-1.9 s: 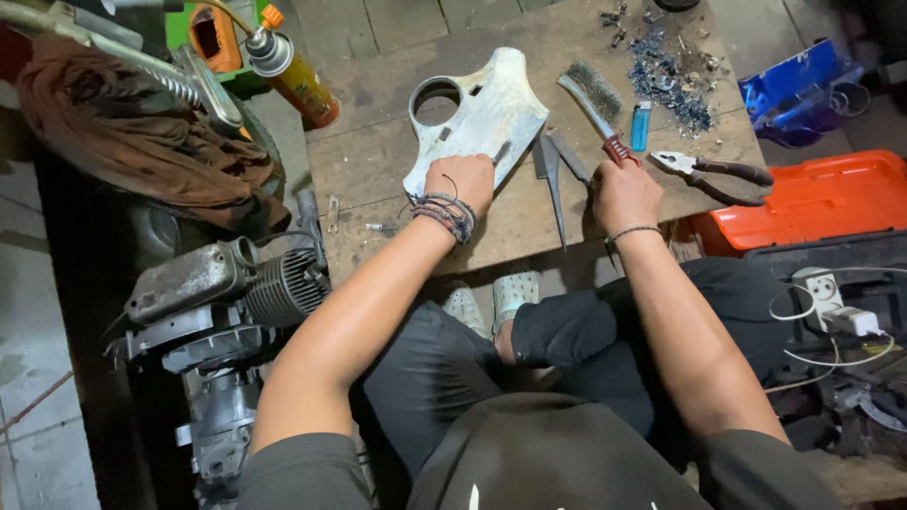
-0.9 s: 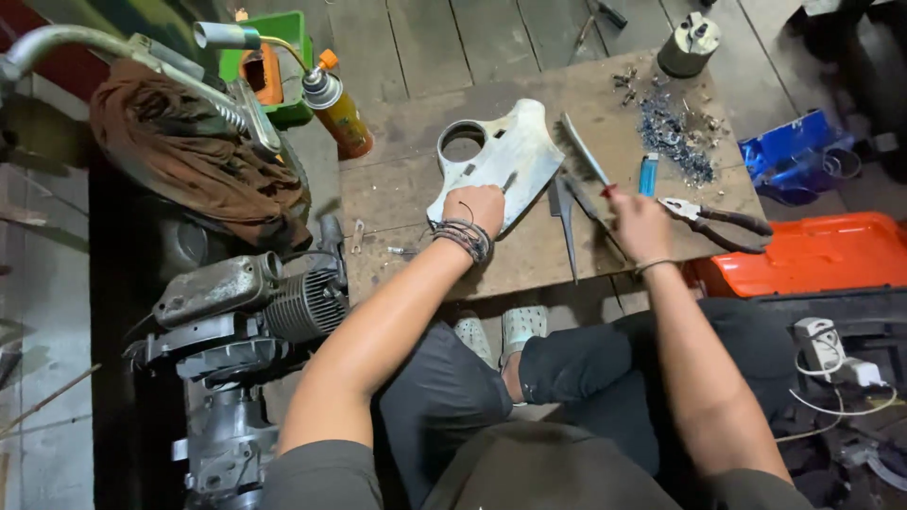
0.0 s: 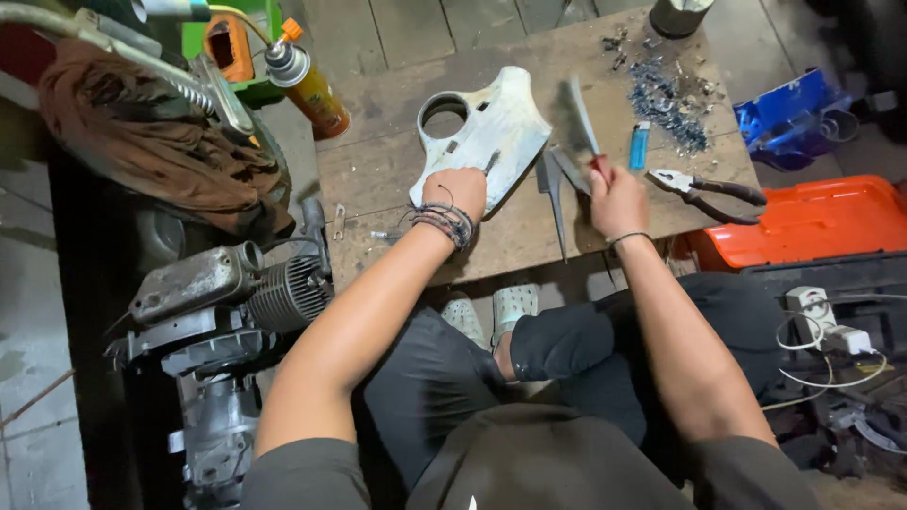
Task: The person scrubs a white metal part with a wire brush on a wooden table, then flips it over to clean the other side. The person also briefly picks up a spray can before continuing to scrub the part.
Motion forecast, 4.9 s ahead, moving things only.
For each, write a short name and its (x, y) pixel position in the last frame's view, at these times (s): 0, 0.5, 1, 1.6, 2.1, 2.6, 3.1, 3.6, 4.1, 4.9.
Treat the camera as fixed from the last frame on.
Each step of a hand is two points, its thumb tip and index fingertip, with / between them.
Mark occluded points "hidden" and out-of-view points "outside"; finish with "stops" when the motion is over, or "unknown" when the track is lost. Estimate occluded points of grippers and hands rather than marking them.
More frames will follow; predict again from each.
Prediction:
wire brush with red handle: (588, 130) (589, 128) (550, 138) (581, 129) (554, 130) (559, 130) (635, 83) (600, 122) (602, 94) (596, 110)
small dark metal scraper: (490, 163) (492, 163) (496, 166) (494, 169) (517, 135) (510, 132) stops
left hand: (471, 184)/(469, 193) (472, 184)/(469, 194) (476, 188)/(474, 199) (474, 189)/(471, 200) (501, 153)/(496, 167) (496, 146)/(485, 163) (485, 147)/(480, 161) (493, 151)/(488, 162) stops
right hand: (588, 174)/(601, 187) (591, 176)/(603, 192) (567, 186)/(580, 198) (580, 170)/(590, 180) (570, 181)/(583, 131) (586, 168)/(586, 137) (641, 140)/(646, 101) (603, 161)/(605, 129) (600, 159)/(601, 119) (593, 166)/(599, 129)

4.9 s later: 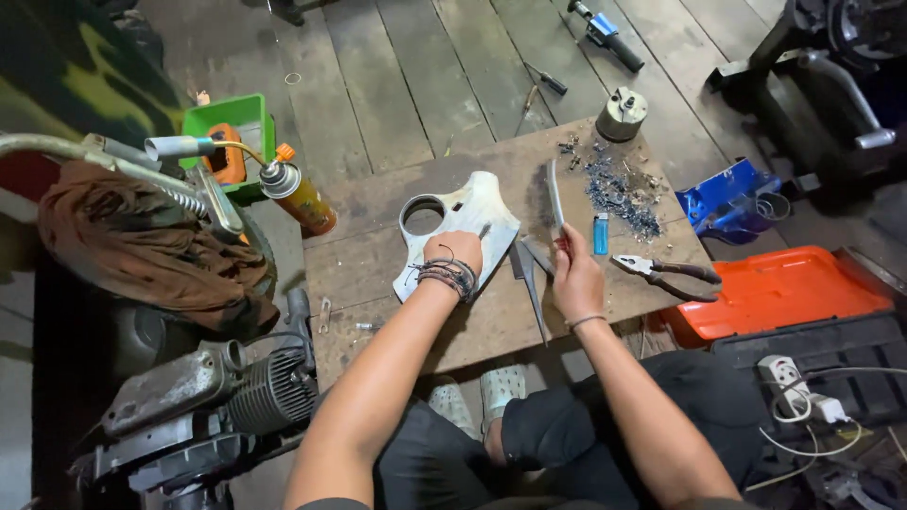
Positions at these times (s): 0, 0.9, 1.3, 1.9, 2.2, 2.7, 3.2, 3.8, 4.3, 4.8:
wire brush with red handle: (557, 210) (523, 214) (533, 209) (522, 211) (519, 214) (514, 216) (523, 214) (541, 211) (527, 215) (509, 223)
small dark metal scraper: (483, 232) (486, 237) (488, 236) (482, 236) (481, 236) (481, 235) (480, 239) (471, 241) (461, 233) (462, 231)
left hand: (468, 250)/(466, 258) (470, 255)/(468, 265) (472, 255)/(468, 266) (464, 255)/(462, 264) (464, 254)/(461, 264) (465, 255)/(461, 267) (463, 257)/(460, 269) (453, 257)/(448, 270) (445, 253)/(440, 262) (446, 249)/(442, 260)
right hand: (560, 257)/(562, 225) (541, 266)/(535, 235) (547, 263)/(542, 229) (537, 261)/(534, 229) (535, 267)/(531, 234) (530, 269)/(526, 238) (536, 262)/(534, 230) (549, 262)/(549, 229) (538, 267)/(531, 236) (530, 272)/(521, 242)

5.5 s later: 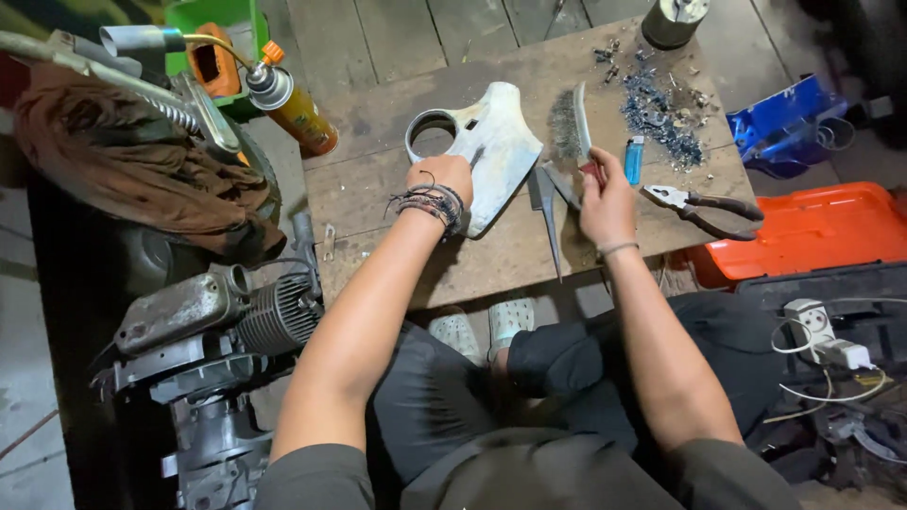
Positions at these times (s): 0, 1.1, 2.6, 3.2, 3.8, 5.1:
white metal handlebar cover: (479, 150) (477, 148) (479, 158) (478, 160) (483, 167) (480, 173)
wire brush with red handle: (581, 136) (529, 146) (569, 141) (547, 158) (594, 152) (503, 190)
left hand: (460, 179)/(454, 189) (460, 174)/(454, 185) (455, 179)/(450, 187) (447, 179)/(440, 184) (451, 163)/(446, 168) (460, 175)/(472, 190)
right hand: (583, 181)/(585, 151) (546, 200)/(544, 170) (575, 182)/(575, 151) (563, 212)/(557, 179) (589, 213)/(599, 178) (532, 244)/(535, 220)

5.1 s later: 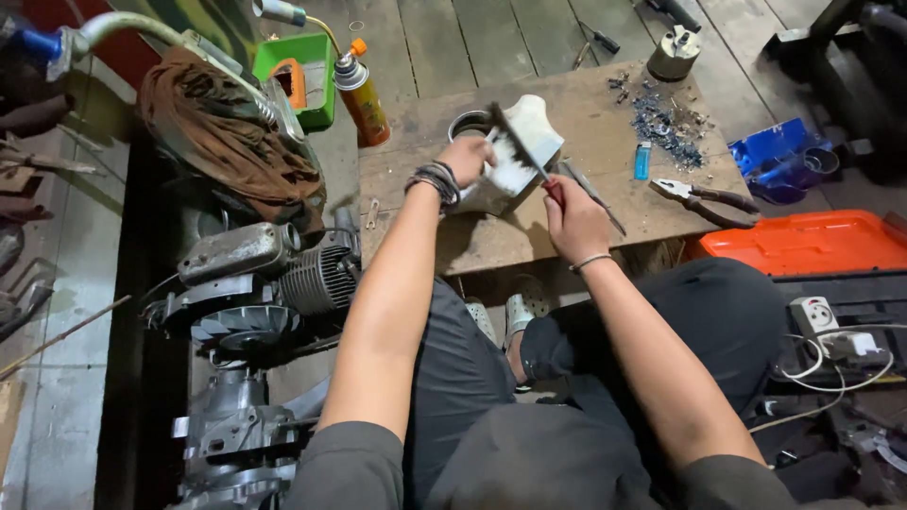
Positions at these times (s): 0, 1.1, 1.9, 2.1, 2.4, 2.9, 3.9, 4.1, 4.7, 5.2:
wire brush with red handle: (524, 150) (558, 63) (559, 114) (579, 106) (556, 134) (537, 160) (583, 127) (575, 129) (581, 123) (582, 118)
left hand: (488, 151)/(496, 167) (455, 156)/(453, 173) (465, 156)/(457, 172) (461, 157)/(453, 174) (459, 157)/(451, 176) (455, 156)/(447, 173) (462, 145)/(453, 164) (464, 157)/(452, 172) stops
right hand: (547, 199)/(550, 177) (583, 76)/(618, 112) (593, 100)/(604, 113) (613, 99)/(615, 117) (589, 120)/(601, 139) (567, 139)/(586, 152) (616, 113)/(622, 127) (603, 117)/(615, 135) (618, 111)/(634, 134) (615, 109)/(624, 125)

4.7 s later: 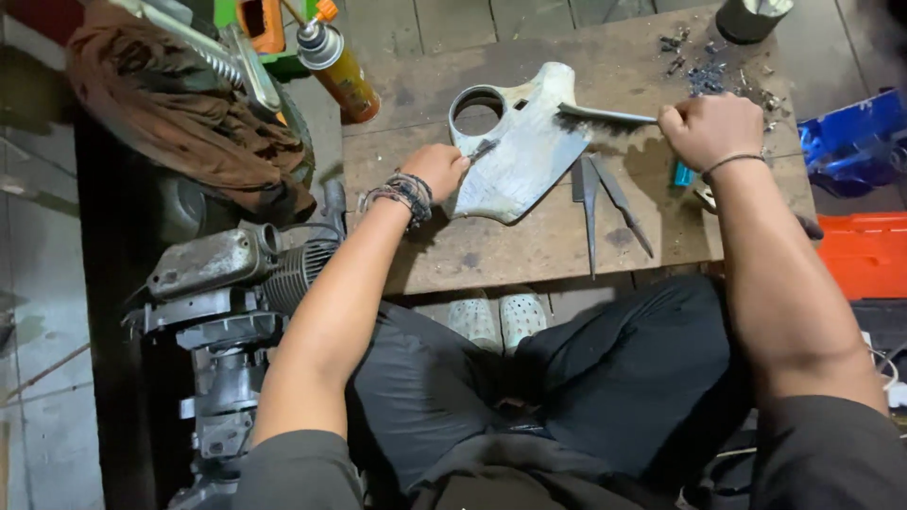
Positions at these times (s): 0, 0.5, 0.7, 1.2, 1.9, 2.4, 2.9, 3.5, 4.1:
wire brush with red handle: (619, 116) (623, 109) (610, 115) (602, 92) (561, 115) (597, 73) (577, 65) (572, 62) (594, 66)
small dark metal scraper: (480, 150) (481, 150) (483, 147) (483, 148) (485, 148) (462, 133) (453, 146) (463, 146) (467, 145)
left hand: (468, 159)/(453, 174) (466, 157)/(450, 175) (467, 155)/(453, 172) (467, 155)/(450, 175) (469, 159)/(464, 165) (442, 143)/(438, 151) (434, 153)/(426, 165) (440, 153)/(435, 165) (445, 151)/(437, 166)
right hand: (671, 108)/(686, 135) (668, 103)/(676, 121) (651, 109)/(665, 134) (624, 108)/(652, 143) (597, 138)/(615, 146) (643, 118)/(648, 95) (602, 69)/(608, 88) (603, 74)/(602, 74) (626, 77)/(628, 85)

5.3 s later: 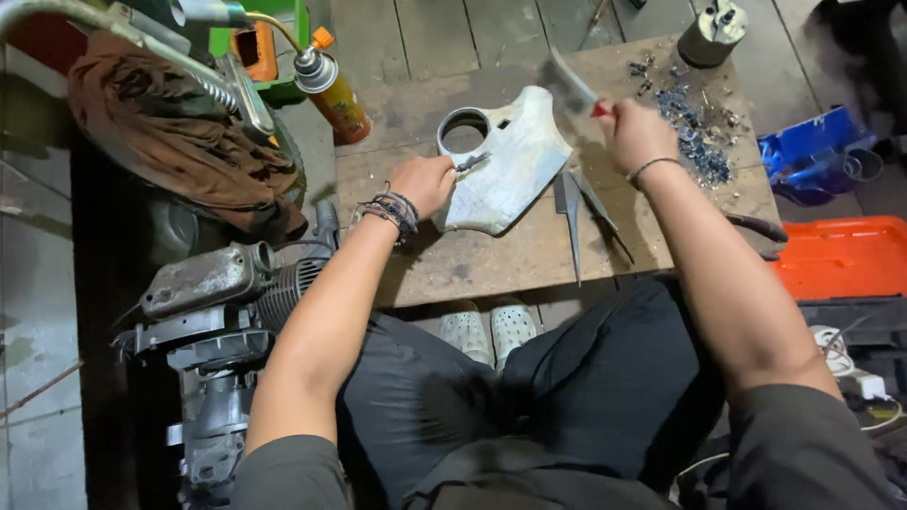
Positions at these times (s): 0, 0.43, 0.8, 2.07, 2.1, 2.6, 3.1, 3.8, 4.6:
right hand: (598, 121)/(608, 121) (601, 134)/(619, 134) (592, 128)/(609, 129) (605, 120)/(609, 127) (603, 121)/(604, 125) (601, 130)/(598, 132) (606, 138)/(619, 141) (596, 141)/(604, 142) (593, 122)/(601, 131)

